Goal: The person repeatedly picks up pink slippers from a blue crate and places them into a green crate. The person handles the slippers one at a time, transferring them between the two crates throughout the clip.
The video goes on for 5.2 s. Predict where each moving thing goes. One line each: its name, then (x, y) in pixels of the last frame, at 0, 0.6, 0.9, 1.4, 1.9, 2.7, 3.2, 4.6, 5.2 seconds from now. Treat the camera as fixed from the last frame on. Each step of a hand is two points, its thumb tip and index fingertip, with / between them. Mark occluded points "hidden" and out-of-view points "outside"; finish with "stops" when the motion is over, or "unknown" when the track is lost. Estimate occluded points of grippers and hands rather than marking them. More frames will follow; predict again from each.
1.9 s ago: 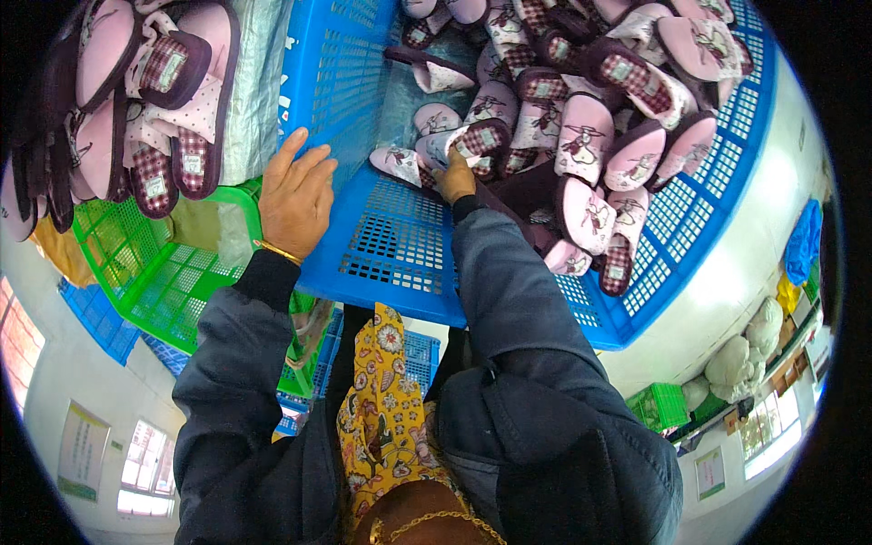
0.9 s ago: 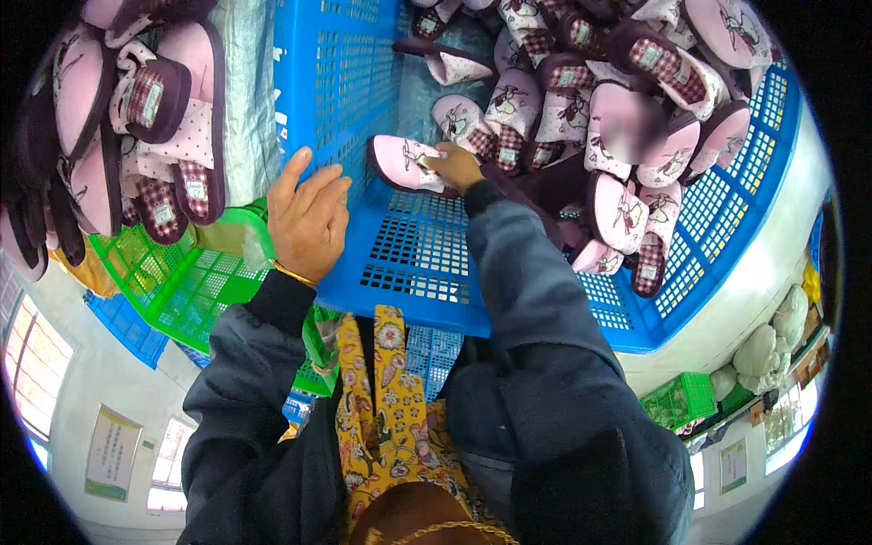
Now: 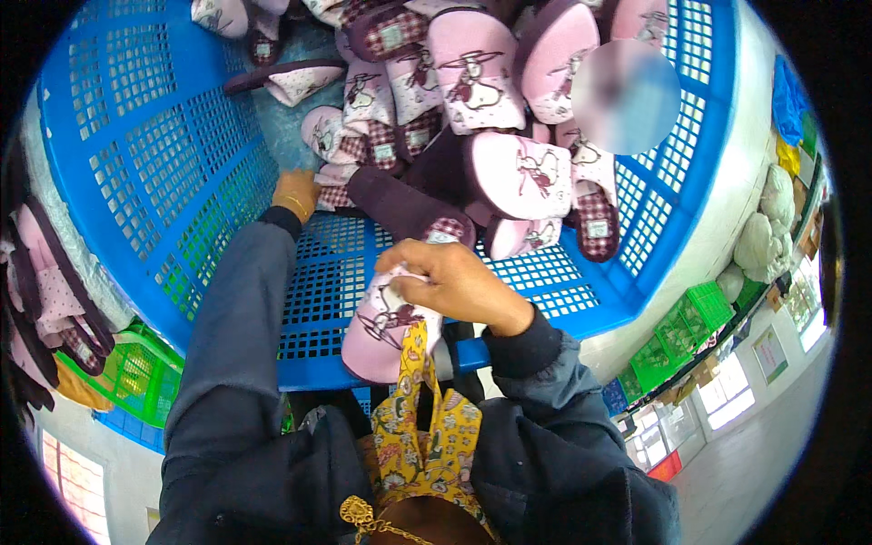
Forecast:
pink slipper with plaid insole: (402, 307) (459, 364) (571, 463) (702, 492) hidden hidden hidden hidden hidden
pink slipper with plaid insole: (328, 188) (358, 371) (498, 514) outside hidden hidden hidden hidden hidden
left hand: (318, 190)/(317, 186) (358, 370)/(353, 360) (484, 476)/(514, 460) (627, 499)/(634, 487) unknown
right hand: (400, 285)/(389, 269) (420, 390)/(417, 369) (510, 494)/(519, 490) (700, 508)/(721, 502) (672, 293)/(670, 292) (753, 140)/(751, 148) unknown

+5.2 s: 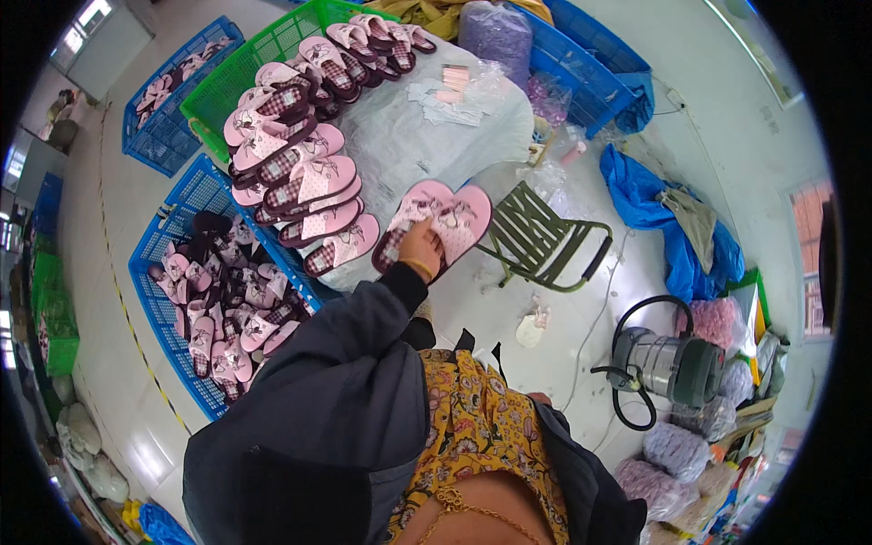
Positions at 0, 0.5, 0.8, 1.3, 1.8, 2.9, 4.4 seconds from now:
pink slipper with plaid insole: (411, 222) (380, 149) (357, 168) (370, 165) hidden hidden hidden
pink slipper with plaid insole: (455, 229) (406, 125) (374, 138) (374, 128) (359, 129) hidden hidden
left hand: (431, 219)/(440, 218) (390, 133)/(394, 130) (372, 145)/(374, 144) (375, 144)/(380, 143) (379, 205)/(393, 205) (292, 389)/(293, 391) (297, 390)/(297, 392)
right hand: (522, 405)/(527, 403) (561, 291)/(561, 296) (544, 233)/(544, 234) (502, 193)/(504, 195) (455, 230)/(453, 232) (273, 317)/(277, 312) (258, 269)/(261, 262)

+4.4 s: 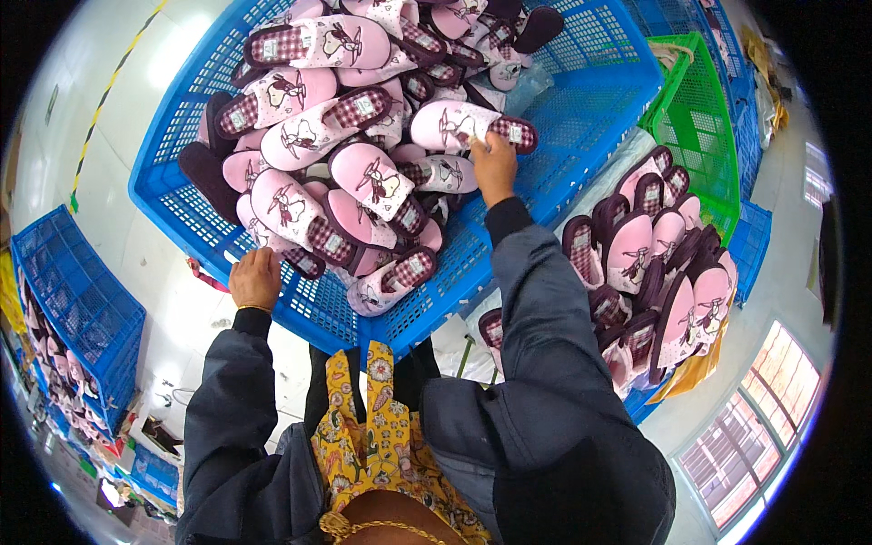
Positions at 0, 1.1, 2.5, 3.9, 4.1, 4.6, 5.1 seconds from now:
pink slipper with plaid insole: (471, 128) (463, 148) (498, 371) (669, 323) stops
pink slipper with plaid insole: (436, 173) hidden (459, 436) (707, 306) stops
pink slipper with plaid insole: hidden hidden hidden (464, 161) (464, 161) (446, 149) (451, 152)
pink slipper with plaid insole: hidden hidden hidden (484, 177) (484, 177) (472, 159) (476, 158)
left hand: (272, 256)/(269, 256) (273, 258)/(269, 255) (266, 240)/(261, 237) (298, 235)/(295, 232) (267, 211)/(264, 208) (225, 220)/(226, 216) (220, 225)/(221, 218)
right hand: (472, 140)/(482, 144) (479, 137)/(474, 129) (474, 414)/(497, 400) (474, 396)/(470, 396) (458, 349)/(444, 350) (452, 173)/(475, 167) (449, 172)/(462, 159)

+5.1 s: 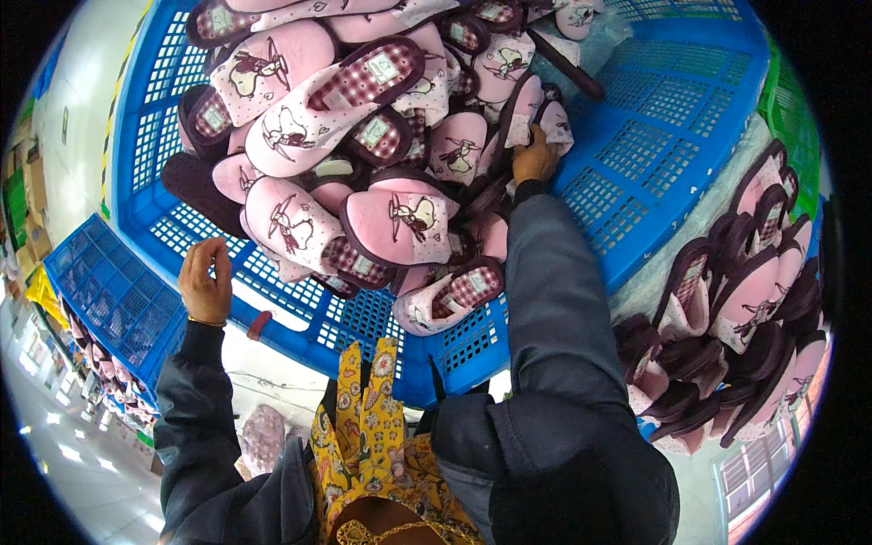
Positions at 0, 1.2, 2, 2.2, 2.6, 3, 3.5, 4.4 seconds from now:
pink slipper with plaid insole: (520, 119) (328, 196) (288, 307) (281, 320) outside (646, 472) (679, 358) hidden
pink slipper with plaid insole: (553, 127) (290, 262) (305, 254) (311, 265) outside (674, 475) (702, 369) hidden
left hand: (220, 250)/(220, 242) (259, 235)/(266, 224) (265, 239)/(271, 231) (251, 238)/(256, 222) (245, 252)/(256, 230) (341, 288)/(341, 281) (398, 319)/(395, 315) (287, 259)/(285, 251)
right hand: (519, 144)/(534, 127) (331, 231)/(379, 174) (309, 297)/(317, 277) (307, 312)/(308, 302) outside/(457, 526) (631, 494)/(648, 488) (689, 371)/(685, 371) (514, 395)/(494, 385)

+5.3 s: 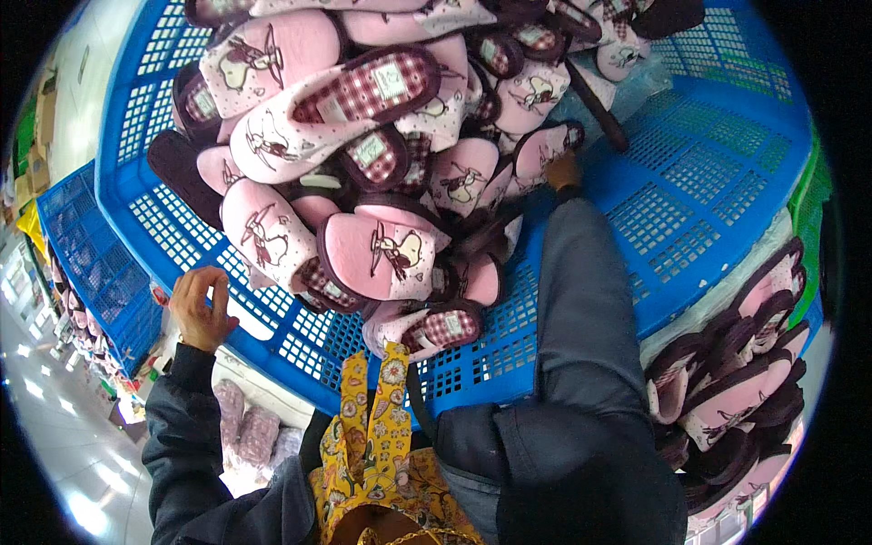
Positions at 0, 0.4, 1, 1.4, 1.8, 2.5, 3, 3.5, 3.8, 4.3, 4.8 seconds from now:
pink slipper with plaid insole: (548, 150) (546, 149) (582, 161) (352, 38) (336, 42) (389, 468) (628, 512) (670, 405) (658, 409) hidden hidden
pink slipper with plaid insole: (334, 113) (334, 113) (334, 113) (334, 113) (326, 119) (353, 520) (643, 525) (678, 424) (675, 425) hidden hidden
left hand: (222, 281)/(219, 278) (219, 284)/(216, 282) (232, 277)/(227, 275) (240, 271)/(235, 274) (245, 277)/(239, 279) (244, 245)/(243, 238) (311, 328)/(302, 319) (336, 348)/(330, 343) (322, 344)/(316, 340) (249, 271)/(247, 256) (232, 270)/(228, 266)
right hand: (544, 165)/(551, 155) (538, 157)/(549, 136) (579, 162)/(597, 168) (316, 101)/(349, 77) (309, 117)/(322, 67) outside outside/(629, 544) (661, 443)/(685, 438) (631, 456)/(635, 442) (447, 453)/(434, 449) (507, 231)/(524, 225)

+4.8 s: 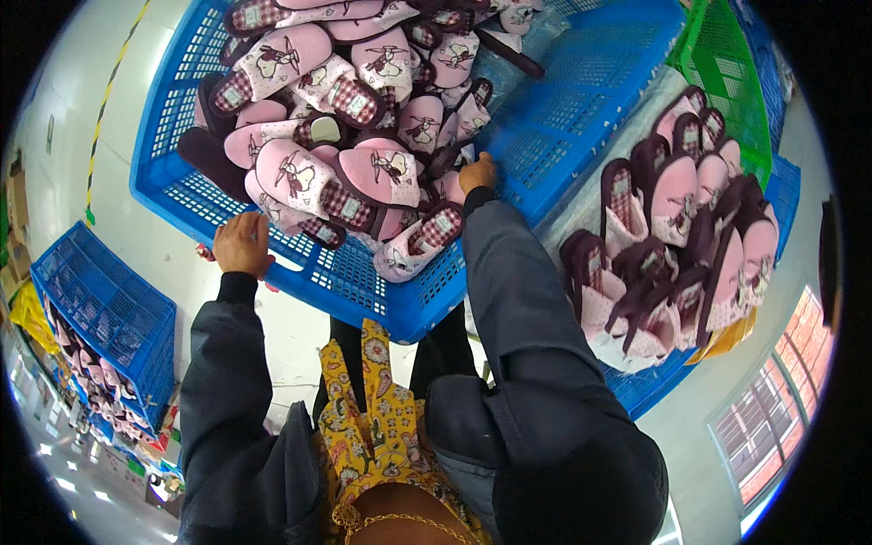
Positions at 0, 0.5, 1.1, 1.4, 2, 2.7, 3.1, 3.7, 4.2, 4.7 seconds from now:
pink slipper with plaid insole: hidden (461, 146) (445, 119) (446, 118) (438, 124) (287, 160) (292, 147) stops
left hand: (263, 220)/(258, 221) (259, 224)/(256, 226) (260, 225)/(255, 228) (259, 224)/(253, 226) (262, 220)/(255, 225) (257, 224)/(250, 228) stops
right hand: (466, 161)/(478, 154) (477, 137)/(477, 133) (439, 132)/(438, 123) (445, 116)/(446, 108) (448, 123)/(454, 113) (320, 165)/(327, 138) (429, 146)/(427, 147) (447, 172)/(449, 163) (434, 167)/(441, 156) (455, 142)/(454, 140)

